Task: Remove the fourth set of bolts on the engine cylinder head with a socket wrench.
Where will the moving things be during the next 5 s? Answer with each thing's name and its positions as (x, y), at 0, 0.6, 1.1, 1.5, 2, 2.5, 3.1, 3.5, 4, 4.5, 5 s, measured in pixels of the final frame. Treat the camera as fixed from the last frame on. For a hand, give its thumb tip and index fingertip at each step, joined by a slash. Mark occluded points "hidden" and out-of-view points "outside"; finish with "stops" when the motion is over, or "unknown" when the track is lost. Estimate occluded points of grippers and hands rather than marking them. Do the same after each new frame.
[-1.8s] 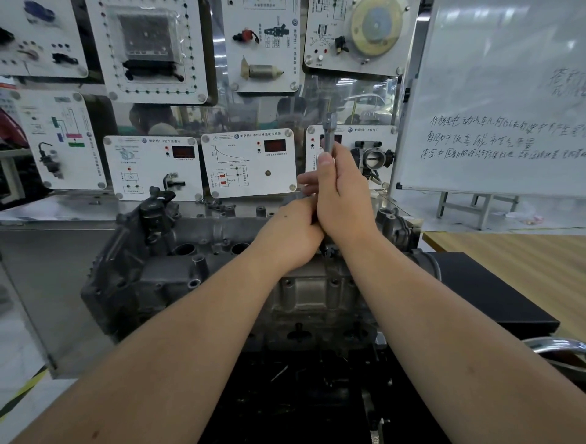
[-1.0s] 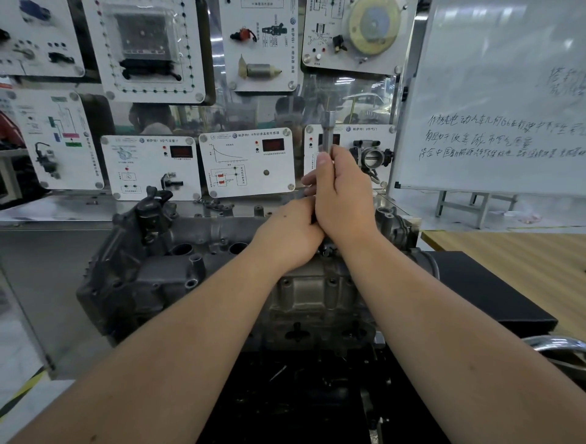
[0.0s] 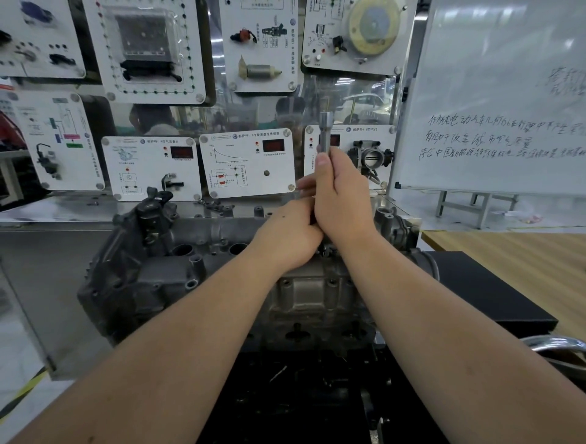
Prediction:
steel socket wrench extension bar: (325, 145) (319, 151) (312, 151) (317, 148) (319, 154) (317, 152) (321, 150) (315, 151) (316, 152) (321, 150) (316, 148)
left hand: (317, 224)/(329, 223) (317, 220)/(328, 216) (318, 217)/(327, 210) (319, 219)/(330, 208) (319, 220)/(331, 210) (320, 219)/(331, 214) (320, 220)/(332, 212) (317, 221)/(326, 216) (316, 222)/(326, 214) (319, 221)/(329, 220) (319, 219)/(332, 219)
right hand: (320, 155)/(308, 167) (307, 159)/(306, 169) (306, 160)/(306, 157) (312, 157)/(306, 156) (306, 159)/(304, 167) (310, 157)/(309, 157) (314, 158)/(308, 173) (307, 160)/(308, 176) (309, 159)/(306, 171) (317, 155)/(313, 155) (315, 155)/(310, 172)

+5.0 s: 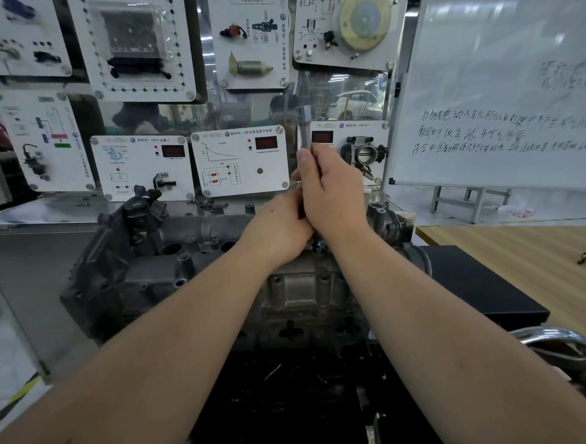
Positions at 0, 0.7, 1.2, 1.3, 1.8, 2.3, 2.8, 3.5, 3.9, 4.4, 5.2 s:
steel socket wrench extension bar: (306, 143) (311, 141) (308, 144) (303, 147) (302, 146) (308, 144) (315, 141) (315, 140) (311, 165) (313, 174) (318, 163)
left hand: (310, 215)/(323, 215) (311, 216)/(325, 212) (310, 215)/(324, 211) (309, 216)/(319, 212) (309, 216)/(320, 217) (312, 215)/(321, 213) (310, 219)/(320, 218) (311, 219)/(320, 218) (326, 210)/(320, 211) (323, 213)/(318, 223) (327, 212)/(310, 221)
right hand: (305, 150)/(300, 168) (305, 150)/(300, 142) (301, 152)/(299, 146) (295, 156)/(297, 169) (297, 155)/(298, 171) (301, 152)/(298, 173) (306, 150)/(302, 172) (311, 149)/(301, 167) (315, 110)/(300, 131) (307, 98)/(301, 124) (313, 100)/(309, 129)

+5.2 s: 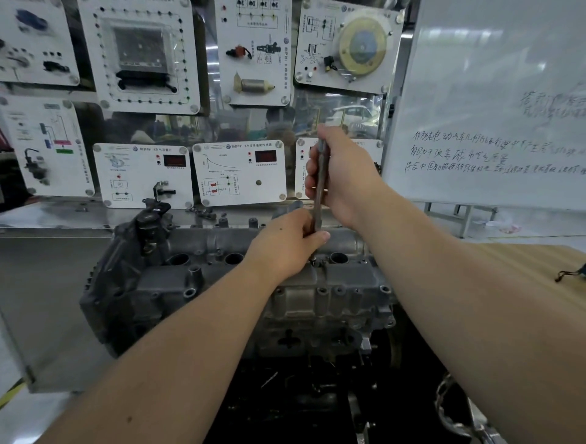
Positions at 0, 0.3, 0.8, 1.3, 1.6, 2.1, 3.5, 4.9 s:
steel socket wrench extension bar: (320, 186) (324, 196) (317, 193) (329, 188) (320, 195) (312, 196) (311, 167) (312, 169)
left hand: (325, 229)/(310, 238) (320, 230)/(310, 244) (329, 231)/(311, 237) (324, 231)/(309, 244) (329, 232)/(313, 240) (328, 232)/(310, 239) (308, 236)/(314, 236) (302, 234)/(315, 233)
right hand: (316, 130)/(312, 157) (325, 135)/(330, 159) (316, 144)/(308, 161) (337, 126)/(323, 167) (322, 141)/(313, 154) (303, 137)/(302, 161) (306, 174)/(299, 184) (304, 177)/(300, 184)

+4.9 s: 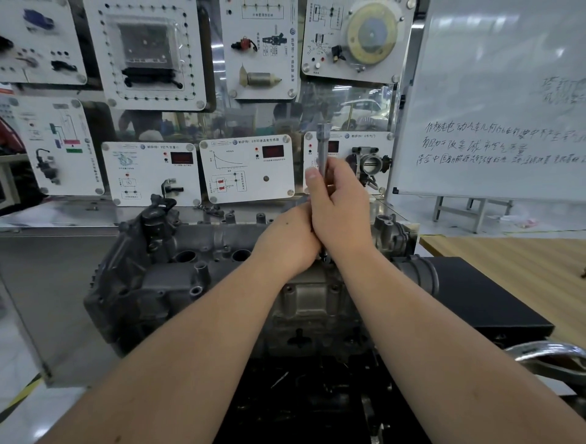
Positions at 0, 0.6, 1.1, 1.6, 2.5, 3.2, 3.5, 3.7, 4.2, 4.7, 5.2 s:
right hand: (313, 168)/(309, 176) (313, 169)/(313, 192) (318, 170)/(309, 179) (316, 168)/(309, 179) (311, 170)/(309, 187) (324, 166)/(315, 166) (318, 166)/(310, 183) (320, 164)/(312, 171) (317, 165)/(314, 166) (314, 168)/(309, 169) (310, 170)/(306, 178)

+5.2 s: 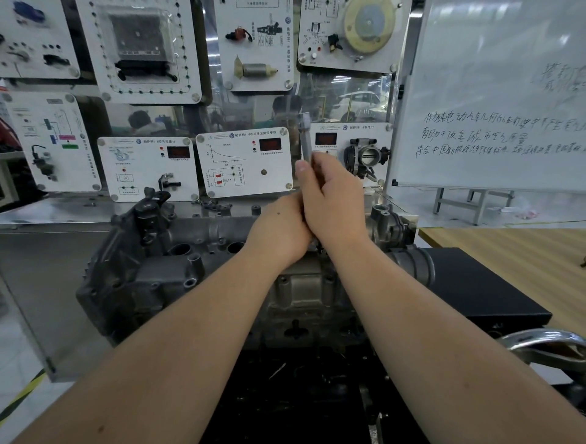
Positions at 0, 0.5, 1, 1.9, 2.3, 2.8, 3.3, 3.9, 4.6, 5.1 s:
steel socket wrench extension bar: (307, 152) (315, 151) (308, 150) (315, 150) (314, 150) (320, 149) (322, 148) (320, 154) (327, 148) (327, 147)
right hand: (304, 160)/(300, 168) (307, 159)/(304, 174) (308, 157)/(304, 163) (310, 157)/(306, 167) (310, 158)/(309, 177) (316, 157)/(310, 160) (317, 157)/(309, 153) (307, 158)/(304, 153) (320, 155)/(311, 156) (322, 156)/(317, 142)

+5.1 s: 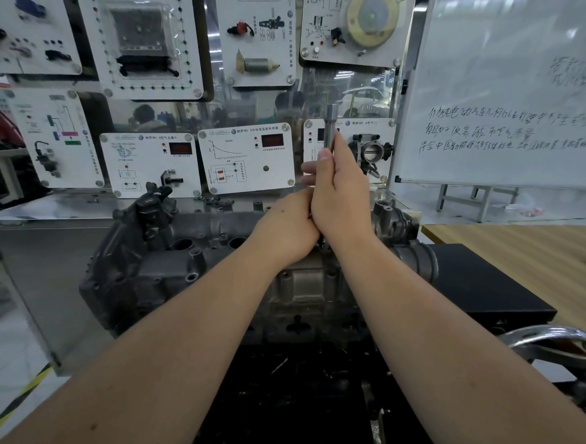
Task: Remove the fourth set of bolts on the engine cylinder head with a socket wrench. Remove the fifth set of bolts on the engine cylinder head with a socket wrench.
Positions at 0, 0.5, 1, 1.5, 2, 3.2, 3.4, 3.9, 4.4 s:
steel socket wrench extension bar: (330, 141) (327, 140) (322, 151) (342, 140) (336, 142) outside outside hidden outside
left hand: (315, 214)/(327, 211) (314, 211)/(327, 210) (314, 217)/(319, 216) (317, 231)/(321, 236) (318, 222)/(321, 226) outside outside unknown
right hand: (324, 150)/(319, 135) (322, 149)/(314, 149) (315, 162)/(321, 188) (332, 150)/(324, 166) (326, 151)/(320, 168) outside outside unknown

